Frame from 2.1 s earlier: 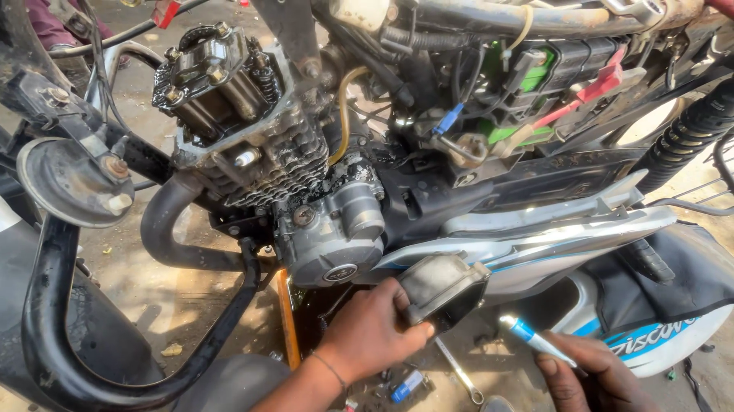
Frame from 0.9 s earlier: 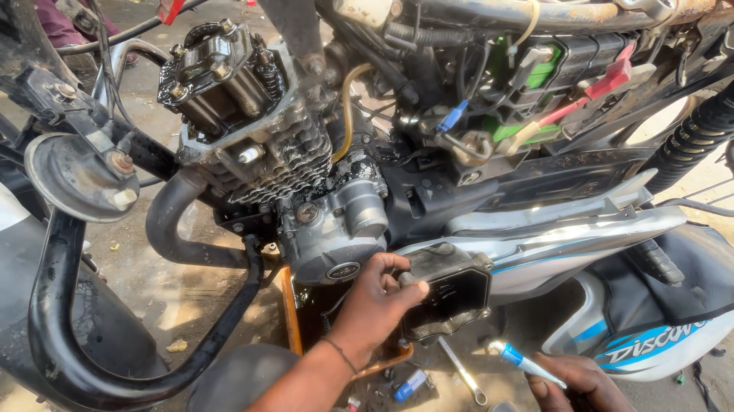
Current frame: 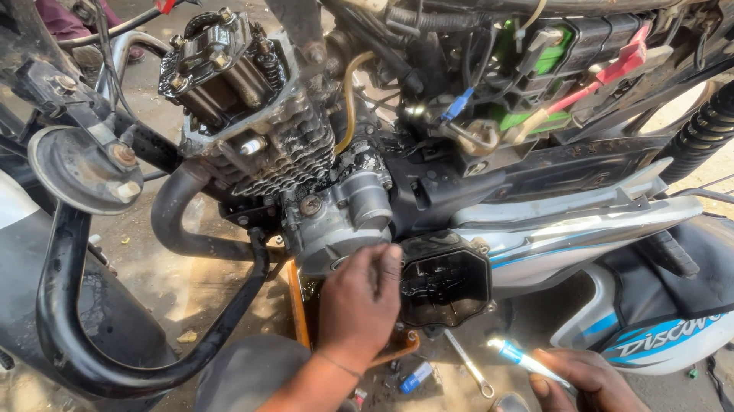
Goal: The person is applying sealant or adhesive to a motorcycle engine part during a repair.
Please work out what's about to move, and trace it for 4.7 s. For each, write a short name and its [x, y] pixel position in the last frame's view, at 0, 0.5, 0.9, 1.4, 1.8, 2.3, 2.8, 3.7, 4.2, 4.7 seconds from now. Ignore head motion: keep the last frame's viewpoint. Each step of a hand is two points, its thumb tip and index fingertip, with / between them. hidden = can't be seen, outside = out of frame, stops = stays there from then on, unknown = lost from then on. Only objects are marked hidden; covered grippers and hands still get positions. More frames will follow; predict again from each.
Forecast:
metal engine valve cover: [444, 283] [444, 283] [444, 283] [444, 283] [443, 276] [441, 322] [435, 308] [422, 293] stops
small blue and white sealant tube: [528, 362] [549, 377] [536, 378] [550, 359] [575, 311] [586, 308] [504, 293] [488, 292] stops
left hand: [398, 251]/[389, 253] [296, 330]/[285, 343] [278, 355]/[271, 357] [404, 334]/[362, 306] [424, 316]/[388, 320] [397, 335]/[385, 331] [398, 319]/[374, 339] [387, 297]/[363, 320] stops
right hand: [536, 372]/[547, 361] [563, 383]/[572, 364] [548, 389]/[553, 371] [575, 378]/[575, 353] [598, 326]/[581, 304] [610, 316]/[592, 299] [517, 309]/[509, 281] [492, 298]/[488, 287] [489, 294]/[488, 285] [487, 292]/[488, 284]

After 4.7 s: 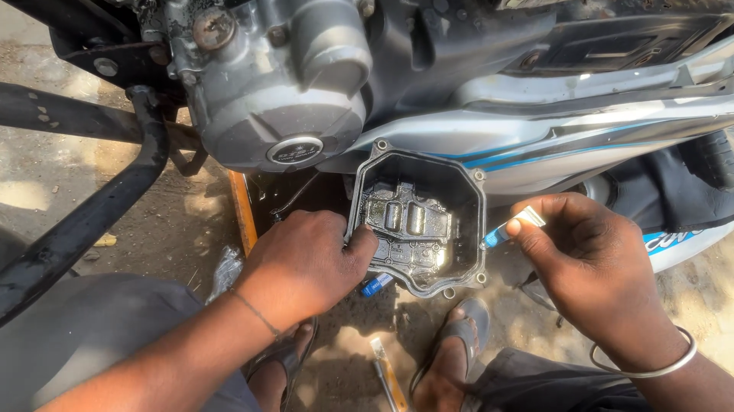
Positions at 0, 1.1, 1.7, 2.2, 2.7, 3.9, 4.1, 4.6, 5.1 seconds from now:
small blue and white sealant tube: [512, 228] [507, 217] [507, 213] [504, 214] [503, 210] [502, 202] [502, 201] [501, 198] [501, 195]
left hand: [371, 231]/[334, 257] [373, 232]/[334, 270] [378, 232]/[337, 277] [373, 234]/[336, 271] stops
right hand: [514, 230]/[515, 219] [510, 220]/[519, 211] [509, 218]/[521, 207] [507, 215]/[517, 205] [507, 208]/[518, 199] [504, 198]/[515, 188] [505, 198]/[513, 187] [505, 193]/[515, 187] [504, 190]/[516, 188]

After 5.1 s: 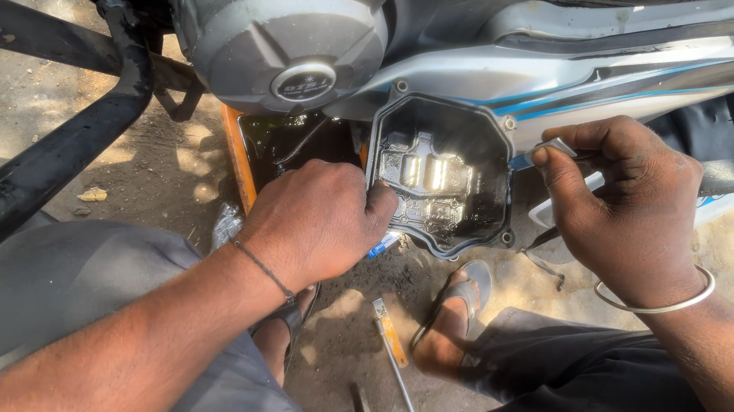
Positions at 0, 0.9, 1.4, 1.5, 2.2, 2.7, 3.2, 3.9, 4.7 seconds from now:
small blue and white sealant tube: [540, 154] [546, 150] [547, 145] [546, 144] [544, 141] [544, 138] [542, 133] [541, 127] [535, 122]
right hand: [545, 148]/[559, 146] [545, 142]/[563, 141] [548, 137]/[564, 134] [548, 136]/[564, 133] [549, 132]/[563, 130] [548, 130]/[565, 132] [547, 124]/[565, 135] [542, 119]/[565, 126] [543, 123]/[560, 123]

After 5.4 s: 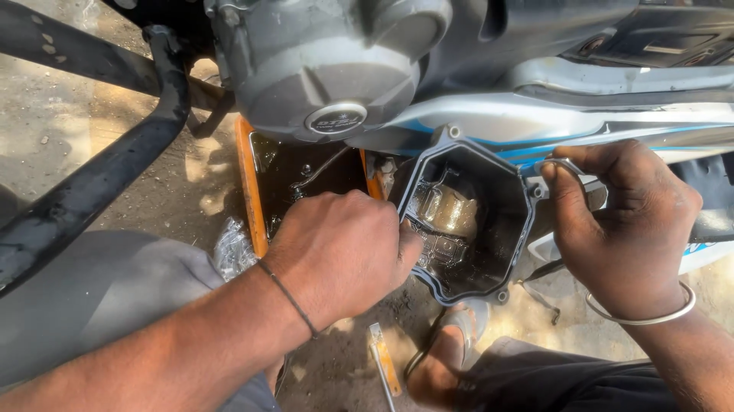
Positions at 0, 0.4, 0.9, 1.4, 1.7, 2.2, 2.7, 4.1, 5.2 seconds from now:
metal engine valve cover: [467, 220] [464, 218] [459, 218] [464, 218] [467, 220] [467, 224] [467, 222] [465, 220] [451, 197]
small blue and white sealant tube: [553, 167] [542, 164] [532, 159] [532, 154] [537, 151] [539, 156] [538, 159] [541, 156] [563, 165]
left hand: [411, 237]/[366, 264] [416, 237]/[366, 267] [419, 235]/[371, 268] [422, 236]/[372, 273] [422, 232]/[373, 266] [418, 234]/[370, 273] [423, 233]/[374, 264] [422, 224]/[373, 261] [415, 157]/[378, 151]
right hand: [554, 161]/[572, 161] [543, 156]/[562, 158] [530, 152]/[551, 153] [533, 148]/[554, 152] [544, 151]/[563, 147] [546, 151]/[560, 157] [540, 154]/[555, 152] [538, 156]/[559, 154] [586, 153]/[572, 152]

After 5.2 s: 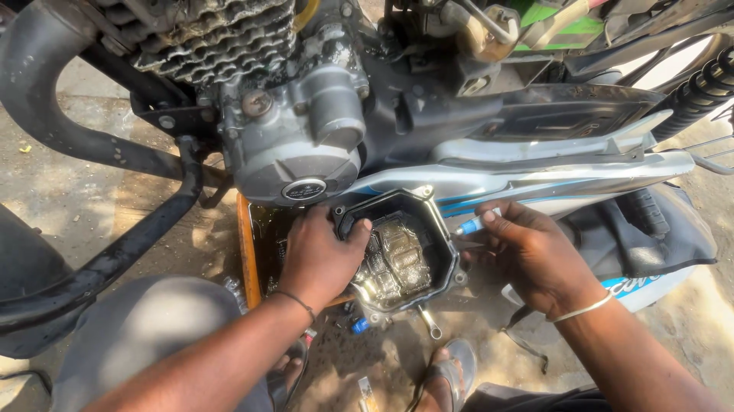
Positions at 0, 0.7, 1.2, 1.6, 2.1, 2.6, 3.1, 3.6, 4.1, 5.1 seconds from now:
metal engine valve cover: [398, 251] [399, 265] [404, 262] [403, 262] [407, 263] stops
small blue and white sealant tube: [476, 223] [494, 245] [475, 262] [468, 277] [465, 278] [461, 279] [458, 276] [455, 275] [453, 272] [454, 265]
left hand: [368, 223]/[344, 219] [359, 225]/[357, 213] [364, 220]/[365, 212] [368, 218]/[365, 211] [375, 219]/[371, 215] [376, 216]/[373, 214] [376, 215]/[372, 220] [376, 217]/[372, 222] [378, 217]/[373, 219] [381, 214]/[374, 215]
right hand: [488, 215]/[481, 214] [504, 239]/[492, 229] [482, 262]/[473, 254] [472, 277]/[465, 268] [468, 278]/[464, 268] [466, 277]/[461, 266] [465, 273]/[456, 262] [464, 270]/[456, 261] [457, 264]/[452, 259] [467, 257]/[456, 255]

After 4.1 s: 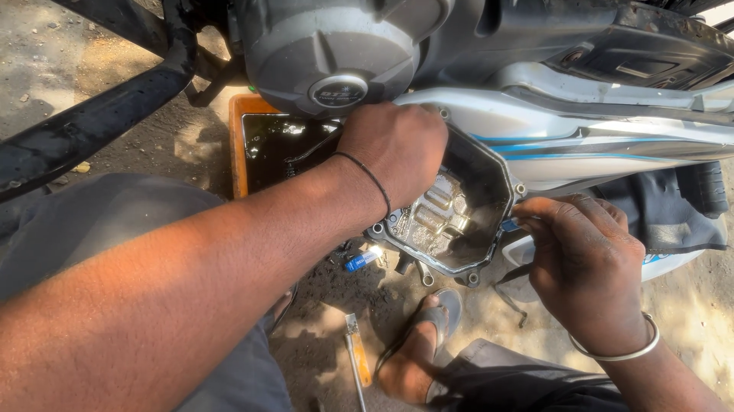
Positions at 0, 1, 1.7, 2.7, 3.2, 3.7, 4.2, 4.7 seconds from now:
small blue and white sealant tube: [518, 223] [519, 214] [518, 203] [522, 192] [522, 189] [519, 186] [528, 184] [532, 173]
right hand: [523, 214]/[522, 206] [537, 206]/[527, 203] [536, 196]/[524, 193] [545, 189]/[529, 189] [541, 184]/[528, 185] [539, 184]/[525, 181] [531, 183]/[527, 171] [538, 173]/[529, 162]

